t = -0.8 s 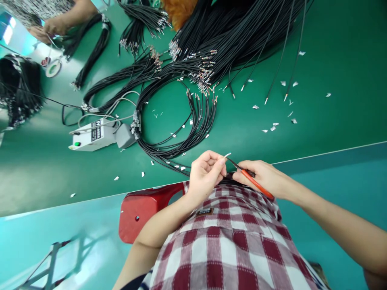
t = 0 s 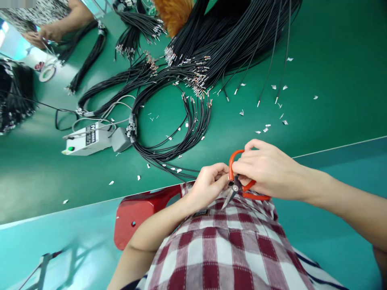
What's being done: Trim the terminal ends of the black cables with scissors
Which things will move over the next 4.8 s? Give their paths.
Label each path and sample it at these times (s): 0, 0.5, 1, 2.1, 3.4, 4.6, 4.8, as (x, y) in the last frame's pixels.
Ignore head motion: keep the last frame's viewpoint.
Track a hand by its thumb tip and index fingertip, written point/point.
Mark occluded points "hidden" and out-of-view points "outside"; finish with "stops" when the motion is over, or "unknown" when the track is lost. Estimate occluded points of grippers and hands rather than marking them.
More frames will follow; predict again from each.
orange-handled scissors: (239, 184) (240, 183) (252, 165) (254, 143) (247, 156) (234, 159) (234, 159)
black cable with stripped end: (229, 178) (229, 179) (233, 179) (224, 157) (222, 156) (212, 154) (212, 154)
left hand: (234, 176)/(233, 181) (240, 181)/(233, 184) (238, 179)/(233, 184) (229, 157)/(224, 160) (223, 157)/(228, 150) (217, 153)/(220, 147) (217, 153)/(220, 147)
right hand: (244, 171)/(246, 180) (240, 177)/(245, 182) (239, 177)/(245, 175) (233, 149)/(243, 146) (227, 157)/(238, 157) (222, 160)/(235, 160) (221, 162)/(237, 164)

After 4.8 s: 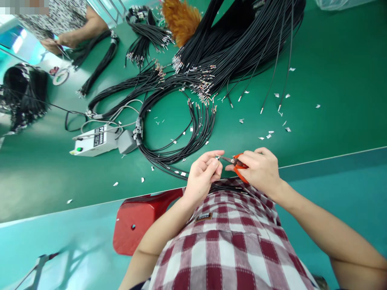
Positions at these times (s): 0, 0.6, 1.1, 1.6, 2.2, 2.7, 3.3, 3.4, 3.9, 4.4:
orange-handled scissors: (238, 164) (244, 160) (247, 165) (249, 166) (261, 152) (267, 148) (256, 159) (251, 165) (248, 162) (252, 159)
black cable with stripped end: (216, 160) (222, 159) (222, 161) (221, 160) (196, 143) hidden hidden hidden hidden hidden
black cable with stripped end: hidden hidden hidden hidden hidden (236, 178) (232, 167) stops
left hand: (222, 158)/(224, 152) (225, 159)/(217, 149) (228, 160)/(216, 150) (225, 160)/(216, 151) (188, 121)/(180, 118) (239, 182)/(240, 181) (235, 167)/(234, 170) stops
right hand: (225, 168)/(240, 169) (232, 165)/(244, 157) (236, 165)/(253, 164) (239, 162)/(254, 167) (241, 156)/(254, 160) (257, 143)/(256, 154) (241, 166)/(241, 166) (238, 169)/(238, 168) (234, 164)/(235, 166) (236, 162)/(239, 162)

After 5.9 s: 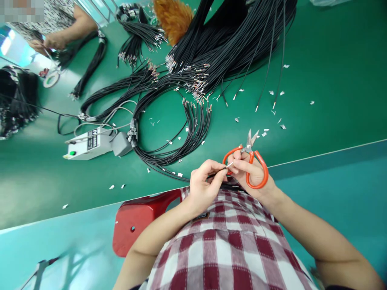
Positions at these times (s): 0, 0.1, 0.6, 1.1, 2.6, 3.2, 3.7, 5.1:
orange-handled scissors: (249, 157) (245, 158) (255, 162) (256, 159) (244, 180) (252, 175) (247, 182) (253, 171)
black cable with stripped end: (224, 168) (223, 169) (224, 168) (223, 168) (220, 164) (230, 182) (229, 186) (236, 189)
left hand: (226, 170)/(225, 172) (226, 170)/(225, 172) (225, 170)/(226, 171) (227, 168)/(226, 173) (225, 165)/(222, 168) (229, 181)/(234, 183) (228, 184)/(232, 185) (234, 188)/(238, 190)
right hand: (232, 162)/(236, 163) (232, 164)/(235, 165) (232, 166)/(241, 165) (230, 163)/(242, 164) (226, 182)/(245, 185) (242, 182)/(256, 175) (238, 192)/(254, 183) (242, 187)/(248, 180)

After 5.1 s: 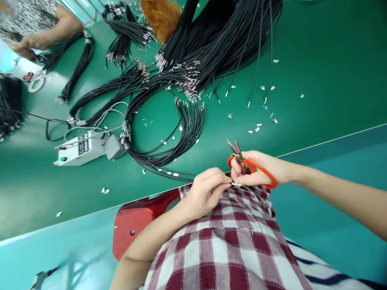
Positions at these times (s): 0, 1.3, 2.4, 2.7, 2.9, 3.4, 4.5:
orange-handled scissors: (247, 165) (247, 147) (240, 152) (241, 155) (241, 157) (226, 158) (243, 157)
black cable with stripped end: (231, 184) (218, 156) (216, 158) (216, 157) (207, 153) stops
left hand: (229, 183)/(234, 185) (224, 156)/(217, 159) (217, 159)/(222, 147) (218, 157)/(222, 150) (211, 152)/(214, 146) (209, 153)/(212, 145) (210, 152)/(209, 143)
right hand: (236, 181)/(242, 175) (226, 155)/(237, 151) (219, 156)/(232, 154) (221, 157)/(231, 158) (224, 157)/(231, 155) (217, 161)/(229, 156) (228, 154)/(234, 163)

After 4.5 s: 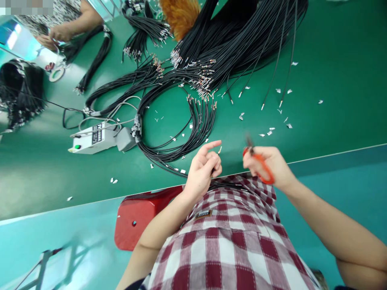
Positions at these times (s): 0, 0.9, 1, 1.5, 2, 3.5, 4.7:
orange-handled scissors: (256, 160) (237, 160) (237, 159) (242, 158) (250, 160) (267, 150) (257, 147)
black cable with stripped end: (218, 155) (218, 158) (218, 157) (221, 155) (219, 157) (170, 115) hidden
left hand: (223, 152)/(222, 143) (224, 154)/(219, 156) (223, 153)/(219, 156) (225, 153)/(222, 154) (225, 157)/(220, 154) (163, 102)/(159, 109) (225, 157)/(227, 161)
right hand: (242, 156)/(244, 166) (232, 159)/(244, 157) (232, 159)/(244, 159) (236, 158)/(248, 153) (238, 159)/(252, 163) (254, 144)/(257, 156) (242, 146)/(234, 147)

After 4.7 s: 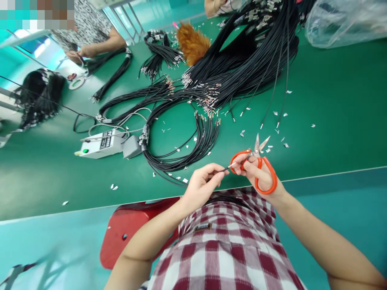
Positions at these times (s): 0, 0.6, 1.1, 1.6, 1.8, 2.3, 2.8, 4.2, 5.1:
orange-handled scissors: (256, 164) (243, 174) (247, 170) (248, 172) (254, 169) (251, 173) (254, 168) (245, 188) (245, 185)
black cable with stripped end: (224, 170) (223, 169) (225, 172) (225, 173) (225, 173) (223, 173) (225, 174) (222, 175) (229, 184)
left hand: (227, 171)/(228, 174) (228, 171)/(227, 174) (228, 175)/(228, 175) (226, 173)/(225, 175) (228, 175)/(226, 176) (224, 173)/(224, 177) (227, 171)/(226, 179) (226, 175)/(224, 178) (230, 186)/(231, 190)
right hand: (242, 161)/(235, 161) (229, 172)/(230, 171) (233, 169)/(234, 171) (230, 169)/(231, 172) (235, 168)/(236, 172) (231, 171)/(235, 171) (231, 170)/(239, 171) (225, 188)/(244, 193) (238, 182)/(243, 185)

